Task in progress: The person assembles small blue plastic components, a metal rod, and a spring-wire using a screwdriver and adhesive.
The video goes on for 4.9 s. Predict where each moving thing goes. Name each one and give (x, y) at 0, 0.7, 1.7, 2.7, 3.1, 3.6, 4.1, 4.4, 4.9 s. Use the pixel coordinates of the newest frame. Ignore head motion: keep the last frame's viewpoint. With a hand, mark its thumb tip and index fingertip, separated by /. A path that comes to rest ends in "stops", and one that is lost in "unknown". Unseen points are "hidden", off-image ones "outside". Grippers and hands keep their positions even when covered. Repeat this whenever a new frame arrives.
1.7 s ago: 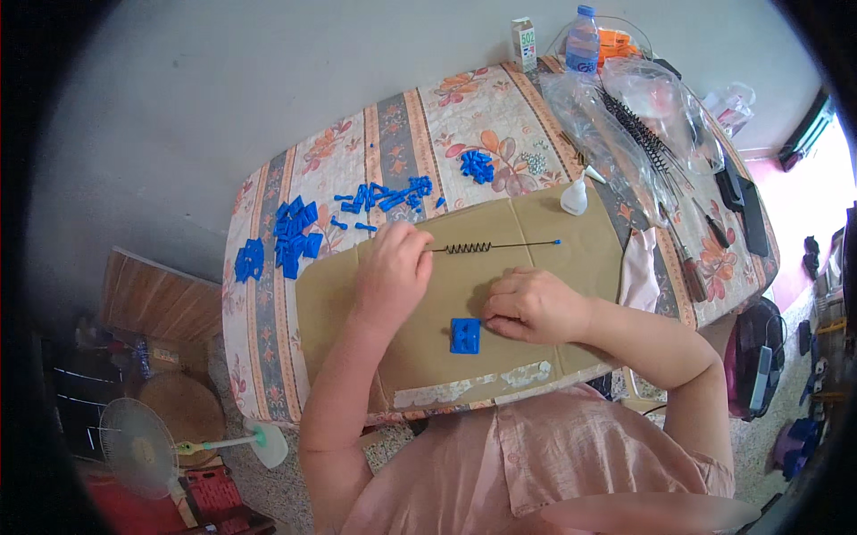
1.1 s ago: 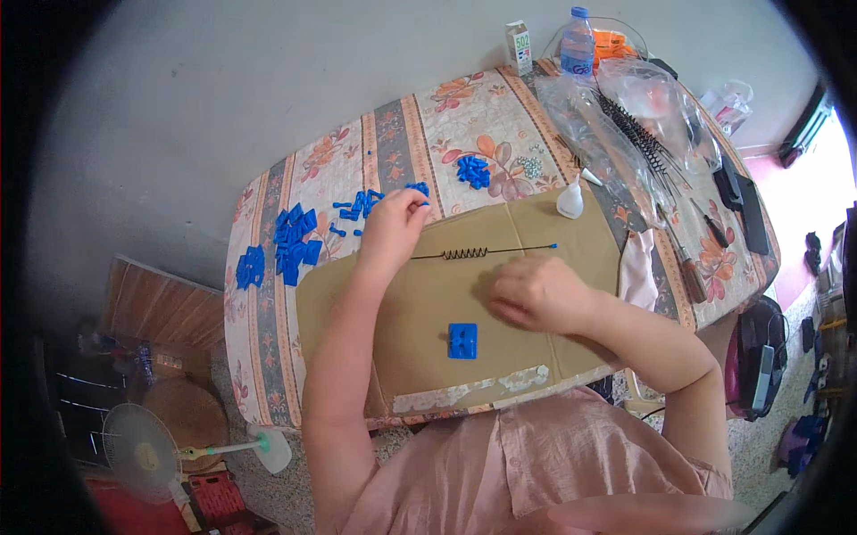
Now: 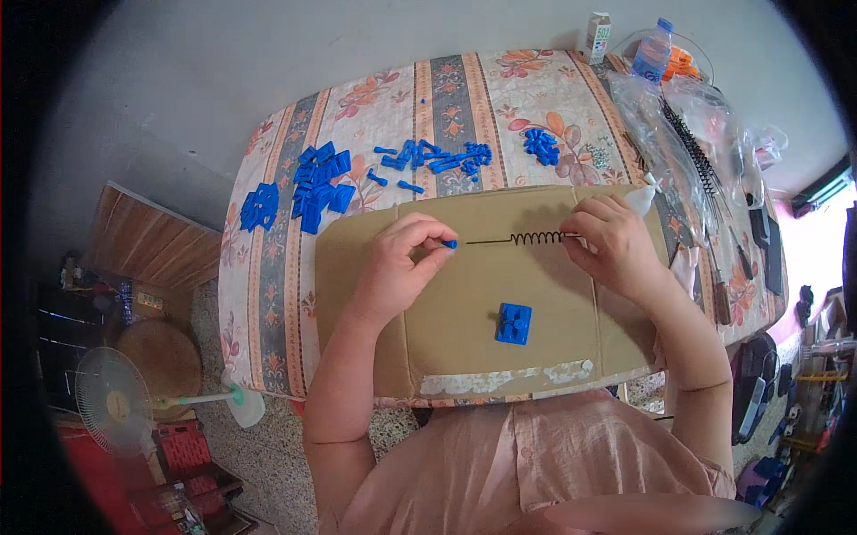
black spring-wire with blue tip: (549, 238) (550, 239) (548, 245) (529, 256) (533, 253) (577, 226) (567, 253) (565, 261) (566, 267)
small blue plastic cone sleeve: (450, 243) (452, 245) (458, 253) (486, 267) (498, 274) hidden hidden hidden hidden
left hand: (446, 252)/(448, 239) (451, 253)/(450, 239) (461, 258)/(460, 247) (488, 276)/(485, 254) (491, 282)/(492, 264) (524, 322)/(526, 302) (525, 319)/(528, 300) (524, 324)/(525, 306) (524, 324)/(526, 308)
right hand: (572, 244)/(571, 233) (575, 244)/(574, 235) (579, 250)/(574, 240) (558, 265)/(554, 251) (564, 260)/(557, 246) (571, 295)/(561, 281) (564, 313)/(554, 295) (563, 314)/(550, 304) (565, 311)/(548, 303)

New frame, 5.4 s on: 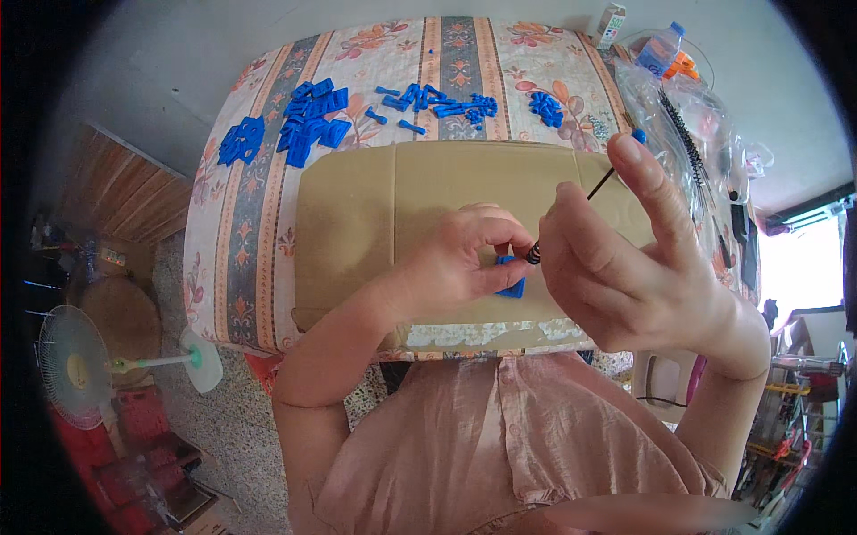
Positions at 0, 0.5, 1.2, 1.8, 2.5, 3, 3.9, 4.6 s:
black spring-wire with blue tip: (589, 197) (591, 200) (536, 263) (544, 256) (520, 172) (524, 161) (531, 170) (533, 165)
small blue plastic cone sleeve: hidden hidden (518, 267) (510, 269) (520, 213) (520, 209) stops
blue square plastic base: (510, 278) (510, 278) (510, 278) (510, 278) (510, 278) (521, 232) stops
left hand: (527, 272)/(529, 254) (526, 272)/(534, 252) (519, 286)/(528, 264) (509, 281)/(513, 263) (511, 225)/(511, 211) (509, 222)/(512, 203) (510, 214)/(518, 198) (516, 218)/(524, 201)
right hand: (584, 239)/(568, 230) (585, 239)/(570, 232) (577, 283)/(565, 251) (587, 300)/(576, 305) (526, 257)/(530, 211) (525, 244)/(526, 208) stops

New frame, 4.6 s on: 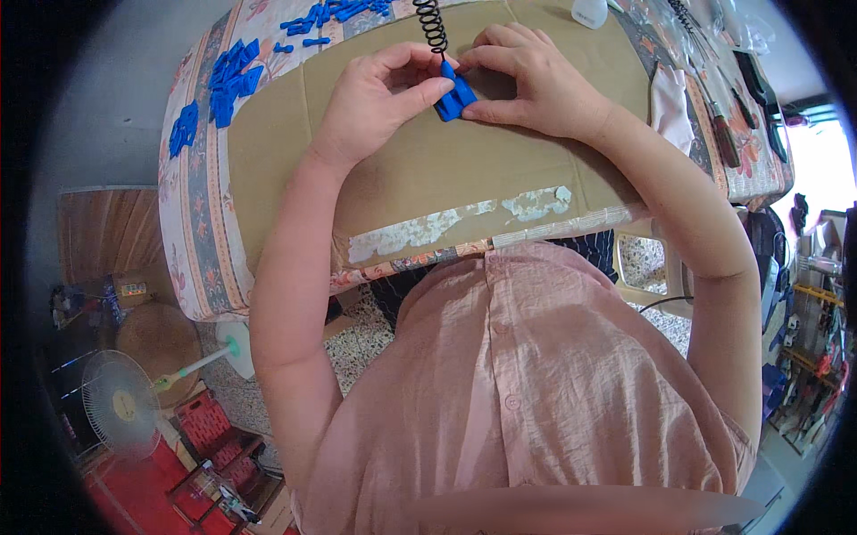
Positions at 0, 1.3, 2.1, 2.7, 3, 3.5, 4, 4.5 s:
black spring-wire with blue tip: (428, 16) (440, 24) outside (513, 37) (513, 24) stops
small blue plastic cone sleeve: (447, 70) (452, 75) (513, 31) (551, 55) (568, 67) stops
blue square plastic base: (455, 99) (460, 102) (459, 99) (462, 104) (460, 106) (462, 106) (462, 101) (467, 115)
white glue bottle: (591, 9) (591, 9) (591, 9) (591, 9) (591, 9) (596, 13) (599, 9) (554, 57)
left hand: (445, 87)/(450, 66) (447, 96)/(447, 81) (457, 106)/(452, 91) (458, 114)/(452, 98) (450, 120)/(447, 100) (454, 118)/(448, 100) (454, 115)/(449, 99) (460, 128)/(461, 112)
right hand: (471, 110)/(462, 70) (467, 82)/(463, 48) (507, 31)/(527, 34) (561, 94)/(579, 89) (587, 83)/(602, 77) (599, 46)/(604, 9) (595, 34)/(597, 20) (592, 96)/(566, 58)

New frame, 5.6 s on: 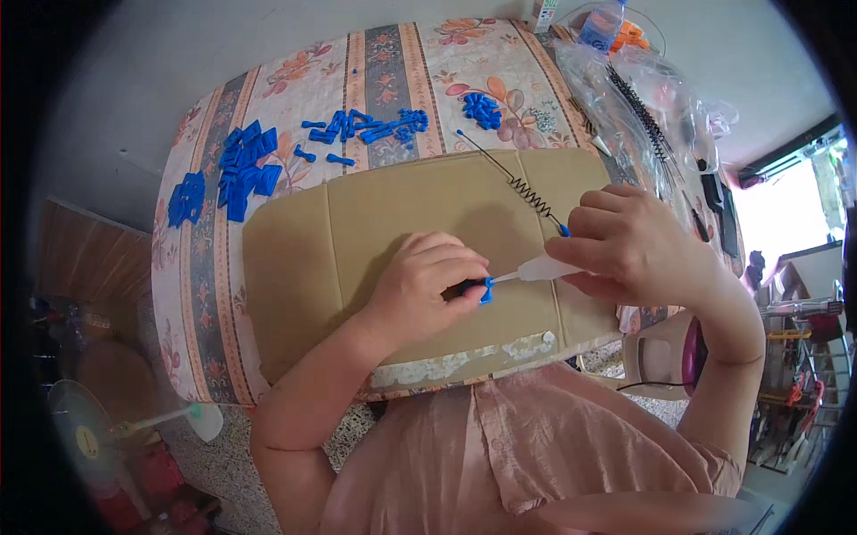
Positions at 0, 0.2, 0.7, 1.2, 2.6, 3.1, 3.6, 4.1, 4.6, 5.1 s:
white glue bottle: (545, 269) (538, 268) (512, 280) (501, 281) (497, 279) (493, 281) (485, 281) (486, 281) (498, 268) (564, 237)
right hand: (579, 278)/(573, 253) (579, 274)/(578, 257) (546, 273)/(546, 254) (527, 273)/(534, 254) (527, 278)/(530, 253) (526, 281)/(527, 256) (518, 277)/(520, 258) (522, 279)/(520, 259) (541, 268)/(537, 240) (584, 252)/(570, 225)

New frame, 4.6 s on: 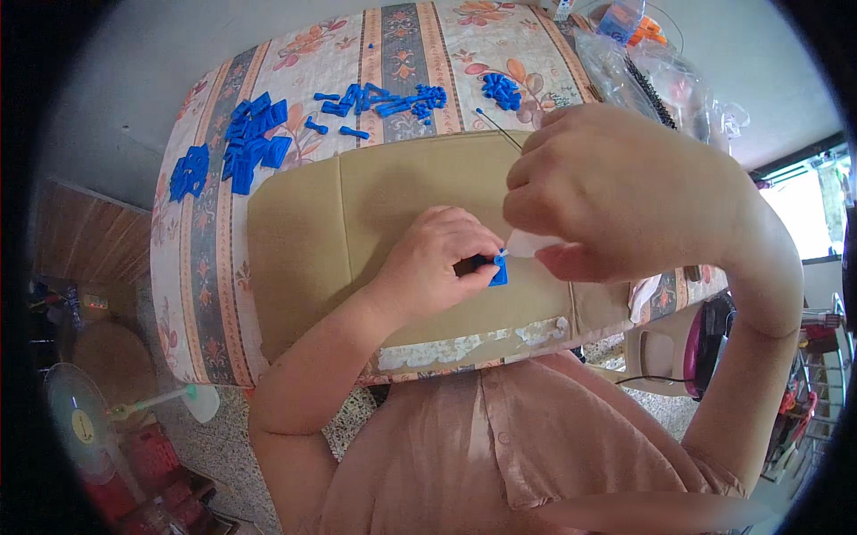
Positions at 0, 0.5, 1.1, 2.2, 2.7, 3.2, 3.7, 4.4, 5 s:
white glue bottle: (528, 245) (590, 218) (553, 236) (527, 253) (524, 252) (526, 249) (523, 252) (525, 249) (538, 241)
right hand: (564, 249)/(562, 221) (606, 237)/(593, 208) (569, 246)/(565, 219) (556, 255)/(559, 227) (557, 254)/(557, 227) (561, 251)/(563, 224) (555, 255)/(554, 228) (561, 252)/(564, 223) (568, 246)/(569, 218)

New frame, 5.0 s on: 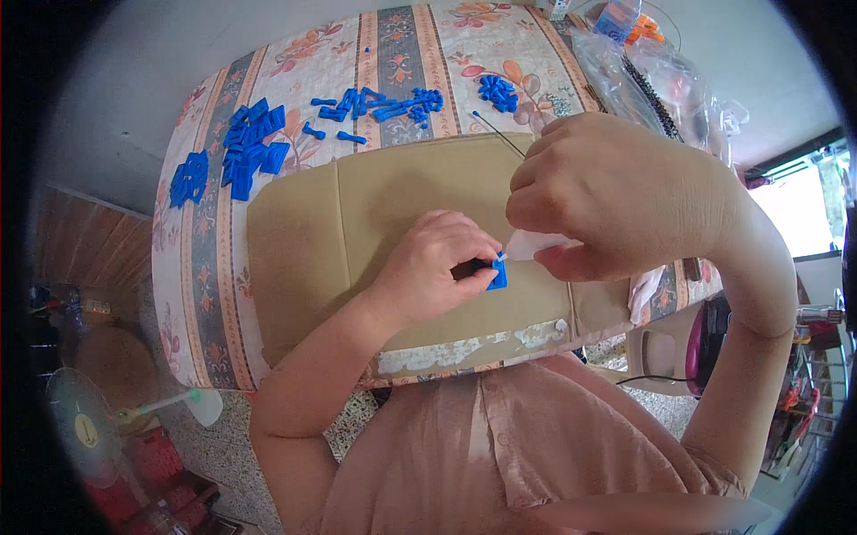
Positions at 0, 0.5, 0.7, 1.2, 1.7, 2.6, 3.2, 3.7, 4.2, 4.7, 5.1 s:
black spring-wire with blue tip: (518, 151) (518, 151) (518, 151) (518, 151) (518, 151) (518, 151) (518, 151) (518, 151) (535, 168) (551, 192) (564, 157)
small blue plastic cone sleeve: hidden hidden (579, 219) (579, 219) (579, 219) (579, 219) (579, 219) (579, 219) (574, 223) (554, 246) (533, 228)
blue square plastic base: (497, 273) (490, 263) (489, 258) (488, 256) (489, 259) (490, 267) (490, 266) (490, 267) (492, 267) (490, 266) (482, 263)
white glue bottle: (533, 245) (603, 209) (617, 204) (644, 200) (642, 182) (592, 113) (599, 144) (607, 143) stops
left hand: (489, 271)/(485, 261) (479, 264)/(478, 254) (473, 262)/(476, 253) (470, 261)/(475, 254) (473, 259)/(477, 250) (476, 264)/(478, 255) (478, 266)/(478, 254) (476, 266)/(477, 254) (479, 266)/(479, 253) (475, 263)/(477, 251) (455, 236)/(456, 217)
right hand: (564, 249)/(565, 221) (610, 231)/(589, 206) (623, 223)/(600, 200) (649, 214)/(631, 191) (643, 195)/(634, 171) (589, 126)/(605, 127) (597, 160)/(611, 158) (584, 194)/(589, 190) (522, 176)/(537, 168) (526, 170)/(534, 188) (544, 130)/(538, 152)

